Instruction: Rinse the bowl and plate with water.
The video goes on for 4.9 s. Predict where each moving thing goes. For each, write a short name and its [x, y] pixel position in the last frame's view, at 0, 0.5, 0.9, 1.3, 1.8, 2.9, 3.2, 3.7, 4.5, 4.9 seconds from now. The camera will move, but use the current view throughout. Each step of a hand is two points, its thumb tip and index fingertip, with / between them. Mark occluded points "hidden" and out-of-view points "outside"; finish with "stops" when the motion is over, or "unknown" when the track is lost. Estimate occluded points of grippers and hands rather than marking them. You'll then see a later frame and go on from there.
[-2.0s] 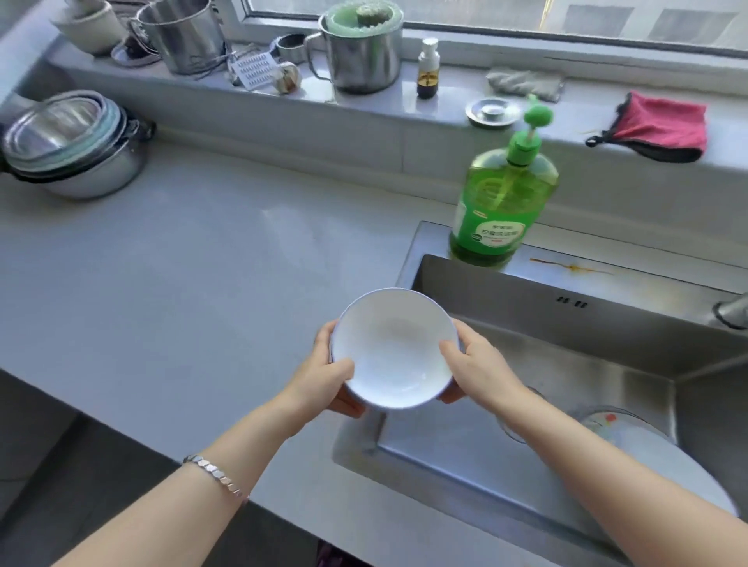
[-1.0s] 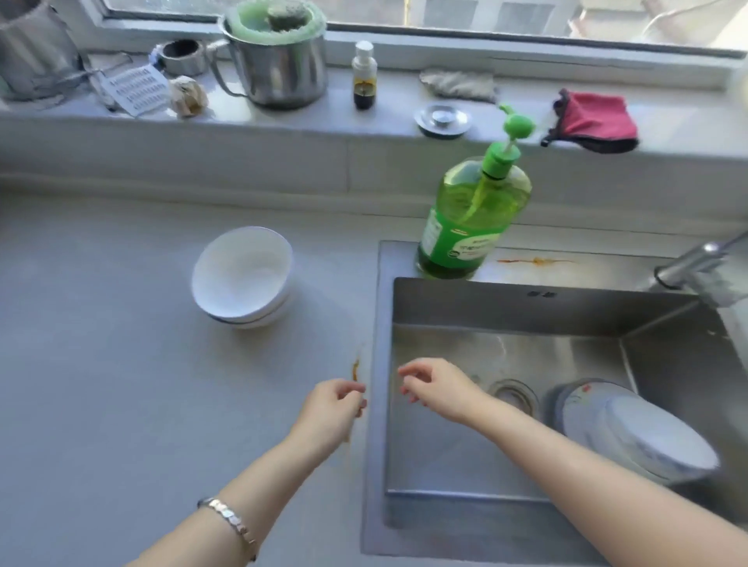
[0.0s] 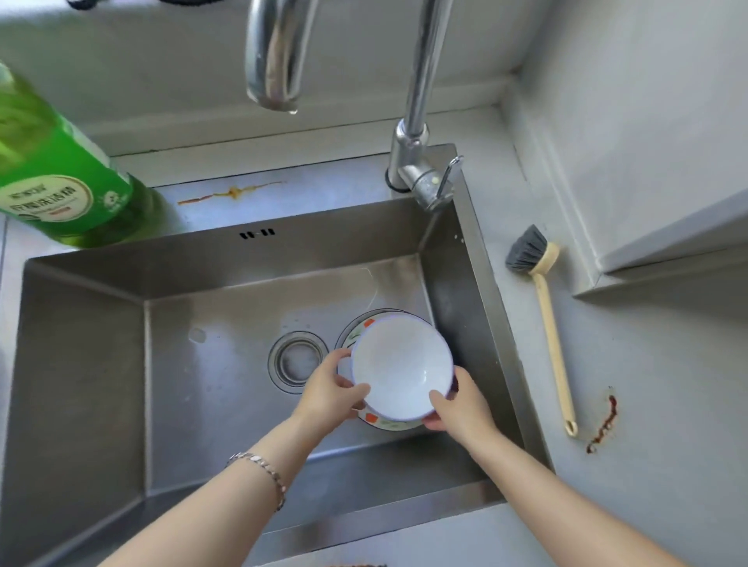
stack of three blue-flowered bowls: [401, 366] [401, 369] [399, 368] [374, 363] [9, 263] outside outside [37, 424] outside outside
left hand: [365, 386]/[355, 353] [361, 387]/[365, 356] [362, 386]/[363, 350] [325, 389]/[330, 336] outside unknown
right hand: [433, 394]/[436, 372] [432, 395]/[430, 370] [429, 388]/[427, 356] [411, 379]/[409, 331] [105, 294]/[66, 148] unknown

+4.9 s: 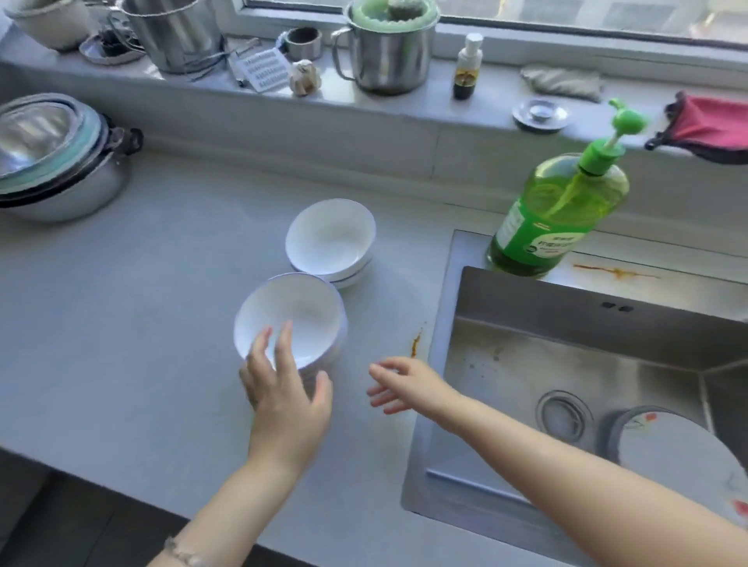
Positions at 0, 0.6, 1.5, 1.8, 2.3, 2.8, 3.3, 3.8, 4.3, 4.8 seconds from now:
stack of flower-patterned plates: [680, 462] outside outside outside outside outside [716, 407] [457, 449] [302, 462] [280, 430]
left hand: [315, 367]/[289, 323] [643, 459]/[631, 442] [624, 421]/[636, 407] [664, 390]/[701, 376] [668, 368]/[719, 344] [632, 347]/[675, 321] [601, 388]/[607, 373] [378, 461]/[385, 437] [232, 476]/[238, 453] [347, 433]/[356, 411]
right hand: [368, 370]/[373, 367] outside/[743, 496] outside/[747, 454] outside outside outside outside [528, 421]/[515, 419] [361, 441]/[353, 445] [419, 445]/[412, 446]

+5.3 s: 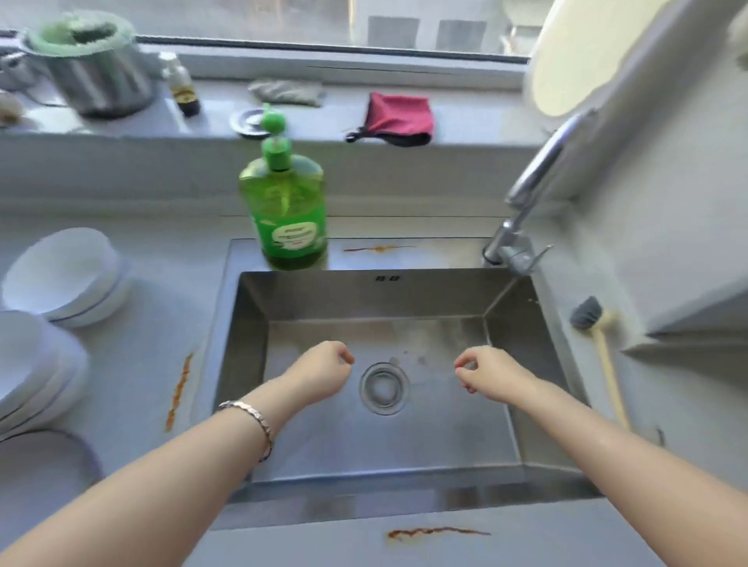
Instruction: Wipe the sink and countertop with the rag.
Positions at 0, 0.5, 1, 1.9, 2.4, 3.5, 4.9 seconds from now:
dish brush with wooden handle: [605, 357] [612, 363] [448, 295] [393, 250] [399, 220] [442, 58] [431, 88]
green dish soap pump bottle: [285, 205] [285, 205] [285, 205] [302, 221] [294, 224] [346, 80] [338, 104]
red rag with black trim: [397, 118] [397, 118] [397, 118] [397, 118] [397, 118] [397, 118] [346, 228]
left hand: [341, 364]/[354, 361] [436, 349]/[445, 349] [306, 260]/[255, 198] [318, 204]/[284, 164] [291, 137]/[291, 146] [378, 11]/outside [280, 271]/[285, 242]
right hand: [458, 369]/[451, 372] [612, 352]/[617, 355] [457, 313]/[461, 323] [402, 273]/[394, 282] [411, 241]/[408, 251] [454, 55]/[442, 66] [314, 258]/[334, 232]

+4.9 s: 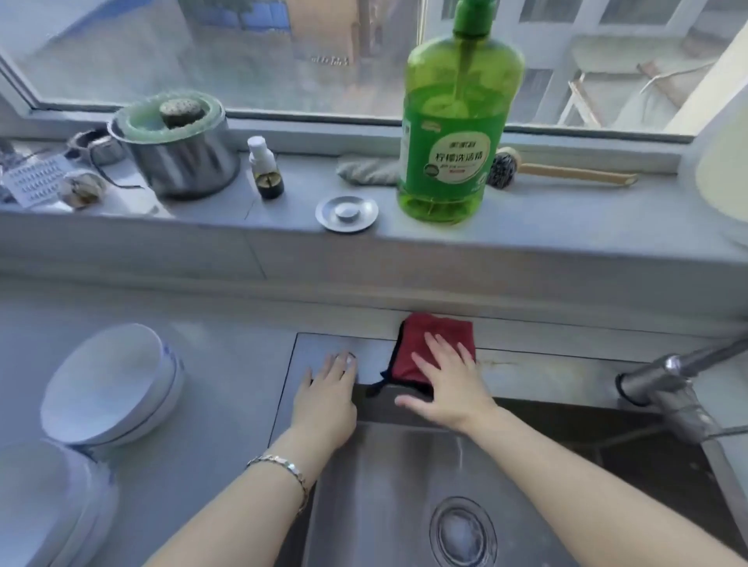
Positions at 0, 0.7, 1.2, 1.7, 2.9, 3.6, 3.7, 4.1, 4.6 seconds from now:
red rag with black trim: [432, 348] [522, 361] [498, 363] [582, 374] [715, 386] outside outside outside outside
left hand: [344, 394]/[352, 352] [356, 399]/[355, 357] [437, 392]/[437, 362] [454, 400]/[444, 370] [614, 440]/[600, 390] [634, 552]/[615, 505] outside/[628, 541] outside outside
right hand: [391, 390]/[411, 342] [488, 362]/[482, 343] [469, 367]/[454, 341] [553, 362]/[561, 339] [677, 381]/[662, 359] outside/[727, 503] outside outside outside

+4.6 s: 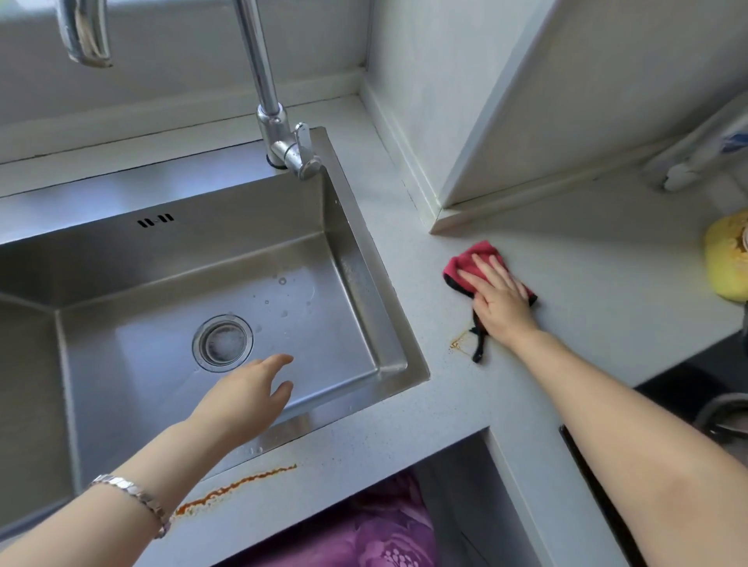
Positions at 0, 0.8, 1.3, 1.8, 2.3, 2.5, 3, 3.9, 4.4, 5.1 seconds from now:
red rag with black trim: [486, 278] [431, 379] [480, 365] [555, 344] [352, 434] [219, 480] [226, 494] outside outside outside
left hand: [293, 371]/[294, 342] [257, 402]/[267, 375] [350, 400]/[356, 389] [354, 391]/[359, 380] [102, 496]/[114, 481] [35, 537]/[51, 525] outside outside outside outside
right hand: [476, 292]/[461, 265] [455, 378]/[455, 345] [432, 376]/[434, 345] [513, 335]/[528, 312] [301, 448]/[317, 413] [156, 512]/[175, 476] [159, 506]/[199, 463] outside outside outside

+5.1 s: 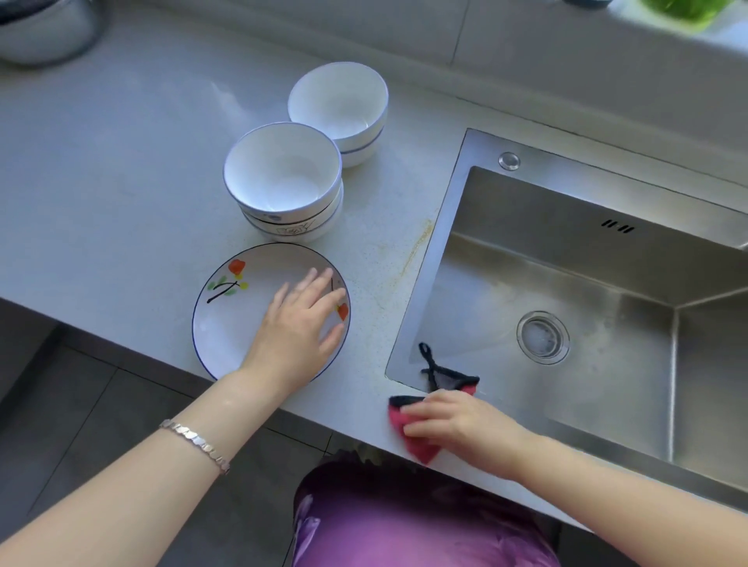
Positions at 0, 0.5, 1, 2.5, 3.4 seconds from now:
red rag with black trim: [430, 419] [395, 394] [391, 286] [450, 122] outside
left hand: [342, 324]/[339, 305] [327, 339]/[332, 307] [333, 296]/[337, 274] [401, 273]/[365, 214] [648, 147]/[623, 146]
right hand: [416, 420]/[402, 428] [377, 427]/[358, 410] [390, 312]/[360, 300] [441, 126]/[437, 112] outside

